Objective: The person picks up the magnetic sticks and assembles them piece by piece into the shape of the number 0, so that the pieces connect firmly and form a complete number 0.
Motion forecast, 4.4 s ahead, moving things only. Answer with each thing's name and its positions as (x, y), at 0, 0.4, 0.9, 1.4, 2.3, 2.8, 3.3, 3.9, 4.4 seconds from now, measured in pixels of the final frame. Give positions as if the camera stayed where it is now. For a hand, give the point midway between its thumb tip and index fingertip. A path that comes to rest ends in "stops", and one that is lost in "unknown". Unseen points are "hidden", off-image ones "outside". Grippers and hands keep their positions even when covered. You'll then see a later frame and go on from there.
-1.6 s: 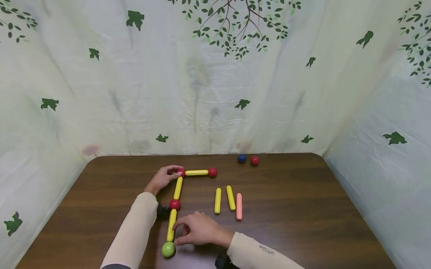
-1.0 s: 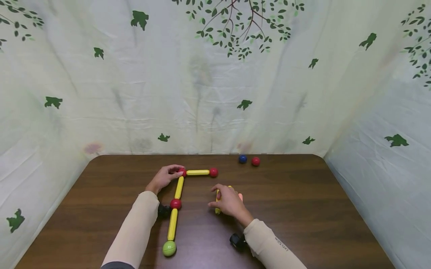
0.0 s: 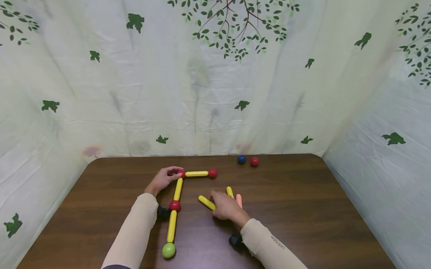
yellow magnetic stick: (207, 203) (204, 209) (194, 248) stops
left hand: (176, 172) (176, 172) (176, 172) (176, 172) (177, 172) (177, 172) (177, 171) (165, 172) (167, 235)
right hand: (206, 206) (205, 213) (197, 248) (194, 252) (213, 201) (248, 159) stops

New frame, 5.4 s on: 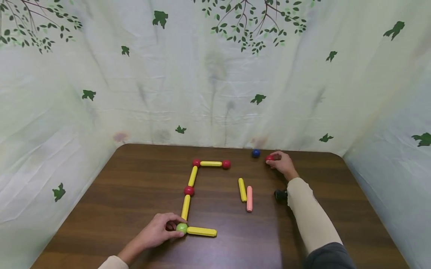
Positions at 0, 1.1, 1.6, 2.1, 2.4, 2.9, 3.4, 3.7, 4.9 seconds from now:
red magnetic ball: (269, 159) (226, 227) (222, 231) stops
yellow magnetic stick: (242, 190) (242, 190) (242, 190) (242, 190) (242, 190) (243, 189) (238, 184) (229, 195) (223, 212)
right hand: (262, 158) (221, 227) (217, 231) (232, 191) (234, 182) (231, 182) (229, 176) (221, 185) (215, 202)

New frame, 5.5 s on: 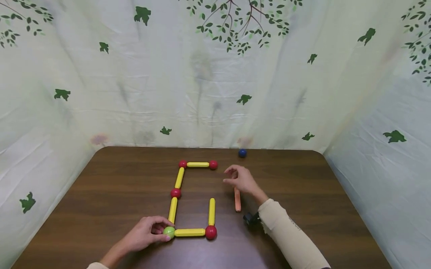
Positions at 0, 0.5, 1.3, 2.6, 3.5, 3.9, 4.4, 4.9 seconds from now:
blue magnetic ball: (242, 153) (242, 153) (242, 152) (243, 152) (243, 153) (226, 168) (215, 186) (213, 193)
left hand: (167, 232) (166, 232) (165, 233) (208, 232) stops
right hand: (219, 177) (235, 151) (235, 152) (236, 152) (234, 152) (220, 166) (208, 184) (205, 191)

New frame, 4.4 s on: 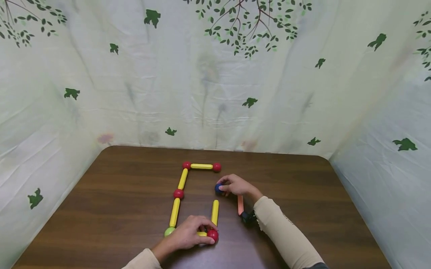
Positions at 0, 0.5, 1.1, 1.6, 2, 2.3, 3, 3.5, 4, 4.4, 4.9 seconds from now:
blue magnetic ball: (219, 188) (217, 195) stops
pink magnetic stick: (240, 204) (240, 204) (240, 204) (240, 204) (241, 203) (240, 198) (218, 181) stops
right hand: (212, 187) (209, 193) (212, 189) (230, 188) (231, 195) (230, 190) (212, 174) (210, 176) (210, 176) (210, 181) (210, 185)

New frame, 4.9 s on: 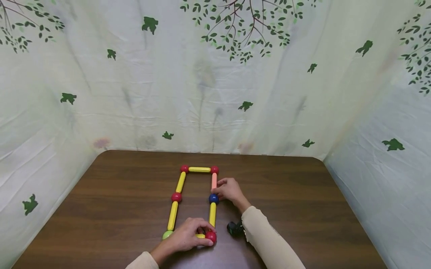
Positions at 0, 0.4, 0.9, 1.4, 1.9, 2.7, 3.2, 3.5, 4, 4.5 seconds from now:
yellow magnetic stick: (200, 236) (200, 236) (200, 236) (200, 236) (193, 237) (211, 231) (220, 231) stops
red magnetic ball: (211, 237) (211, 237) (211, 237) (211, 237) (212, 238) (230, 231) (238, 233) stops
yellow magnetic stick: (213, 215) (213, 215) (213, 215) (213, 215) (213, 217) (230, 212) (237, 212) stops
blue magnetic ball: (213, 199) (214, 200) (213, 200) (213, 198) (214, 198) (229, 194) (236, 194) (236, 194) (232, 194) (232, 194)
pink magnetic stick: (214, 182) (214, 182) (214, 182) (214, 182) (214, 183) (229, 179) (236, 179) stops
magnetic stick and ball assembly: (176, 197) (176, 197) (176, 197) (177, 198) (178, 197) (194, 193) (202, 193) stops
left hand: (208, 236) (208, 237) (190, 209) (172, 194) (173, 195) (189, 190) (196, 190) stops
right hand: (208, 187) (205, 190) (204, 192) (205, 194) (206, 194) (221, 189) (228, 190) stops

